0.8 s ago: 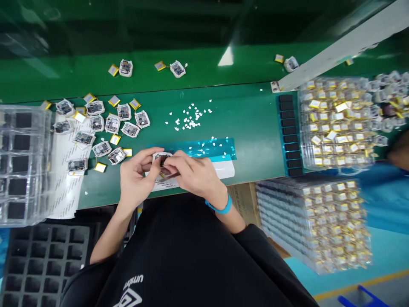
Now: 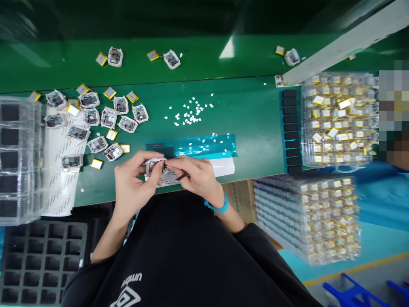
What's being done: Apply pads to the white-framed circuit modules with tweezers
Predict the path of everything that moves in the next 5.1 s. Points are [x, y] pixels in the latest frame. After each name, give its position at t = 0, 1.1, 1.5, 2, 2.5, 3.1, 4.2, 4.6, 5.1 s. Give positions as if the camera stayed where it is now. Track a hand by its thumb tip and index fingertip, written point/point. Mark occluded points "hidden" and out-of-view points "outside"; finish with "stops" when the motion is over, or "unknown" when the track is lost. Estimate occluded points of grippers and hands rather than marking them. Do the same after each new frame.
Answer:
metal tweezers: [181, 177] [189, 185] [191, 187] [185, 179] [179, 183] [189, 161] [208, 177] [215, 167] [207, 165]
white-framed circuit module with battery: [155, 168] [163, 175] [164, 176] [163, 173] [163, 173] [163, 174] [170, 171] [169, 167] [175, 175]
left hand: [163, 161]/[163, 158] [171, 170]/[173, 167] [171, 171]/[173, 167] [171, 167]/[167, 165] [167, 168]/[162, 164] [169, 170]/[160, 168] [173, 169]/[167, 172] [174, 166]/[174, 164] [191, 187]/[186, 164]
right hand: [181, 164]/[163, 164] [178, 172]/[169, 164] [184, 168]/[170, 165] [184, 164]/[167, 158] [184, 167]/[167, 162] [165, 162]/[169, 166] [201, 172]/[194, 178] [220, 162]/[208, 165] [203, 160]/[194, 168]

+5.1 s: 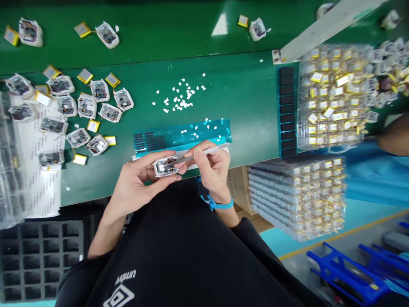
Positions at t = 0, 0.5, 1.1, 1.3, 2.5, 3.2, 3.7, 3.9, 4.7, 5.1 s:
metal tweezers: [198, 153] [196, 156] [200, 147] [186, 140] [182, 146] [211, 149] [183, 181] [183, 189] [183, 182] [188, 180]
white-framed circuit module with battery: [166, 166] [165, 168] [154, 159] [142, 145] [150, 145] [98, 125] [119, 140] [124, 142] [133, 142] [135, 139]
small black pad: hidden hidden hidden hidden hidden [159, 136] [143, 153] hidden hidden hidden
left hand: [183, 178]/[176, 154] [181, 179]/[176, 155] [156, 161]/[160, 150] [140, 147]/[148, 145] [152, 151]/[161, 149] [115, 131]/[113, 141] [135, 140]/[126, 148] [136, 143]/[125, 153] [145, 144]/[136, 144] [143, 141]/[131, 134]
right hand: [193, 149]/[185, 157] [191, 151]/[183, 158] [187, 144]/[177, 145] [175, 139]/[167, 138] [174, 142]/[163, 143] [193, 145]/[187, 147] [165, 174]/[157, 178] [162, 175]/[155, 180] [163, 170]/[150, 172] [168, 167]/[151, 166]

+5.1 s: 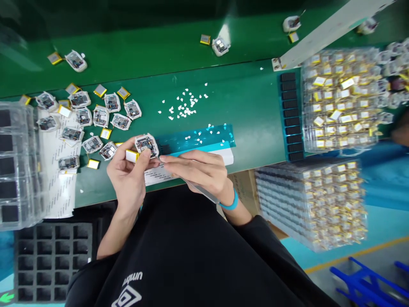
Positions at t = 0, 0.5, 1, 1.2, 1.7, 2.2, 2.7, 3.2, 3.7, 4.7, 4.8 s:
metal tweezers: [193, 182] [210, 173] [218, 169] [216, 144] [198, 167] [177, 183] [186, 163] [184, 160] [183, 158] hidden hidden
white-framed circuit module with battery: [146, 145] [48, 71] [34, 70] [21, 69] stops
white-framed circuit module with battery: [75, 61] [75, 61] [64, 67] [107, 80] [168, 157] [155, 159] [159, 167] [163, 168] [166, 162] [164, 169] [164, 172]
left hand: [151, 147]/[140, 140] [57, 76]/[41, 69] [80, 59]/[51, 51] [115, 75]/[93, 76] [174, 148]/[168, 146] [157, 151]/[156, 148] [169, 159]/[167, 160] [172, 160]/[171, 161] [174, 156]/[163, 155] [166, 164]/[164, 167] [166, 167]/[165, 169]
right hand: [174, 171]/[158, 169] [191, 163]/[181, 160] [202, 162]/[188, 158] [207, 144]/[193, 135] [179, 151]/[178, 155] [171, 159]/[160, 155] [171, 156]/[163, 156] [187, 152]/[168, 149] [189, 150]/[170, 147] [171, 165]/[160, 157] [166, 165]/[164, 162]

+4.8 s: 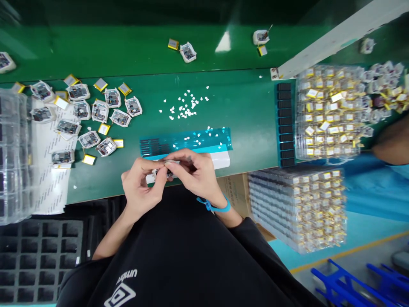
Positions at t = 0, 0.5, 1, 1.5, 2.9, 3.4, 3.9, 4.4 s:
metal tweezers: hidden [204, 169] [200, 155] [200, 156] [204, 160] [196, 146] [186, 146] [194, 150]
white-framed circuit module with battery: [162, 171] [162, 175] [164, 176] [164, 174] [172, 171] [150, 170] hidden hidden
left hand: [164, 166]/[163, 168] [169, 175]/[174, 175] [169, 174]/[172, 172] [167, 171]/[170, 171] [175, 177]/[182, 157] [157, 168]/[166, 158] [161, 162]/[168, 159] [164, 165]/[172, 161]
right hand: [164, 164]/[162, 161] [220, 146]/[193, 162] [203, 143]/[185, 152] [190, 150]/[182, 157] [195, 154]/[187, 164] [184, 145]/[177, 147] [177, 147]/[170, 145] [184, 145]/[176, 139]

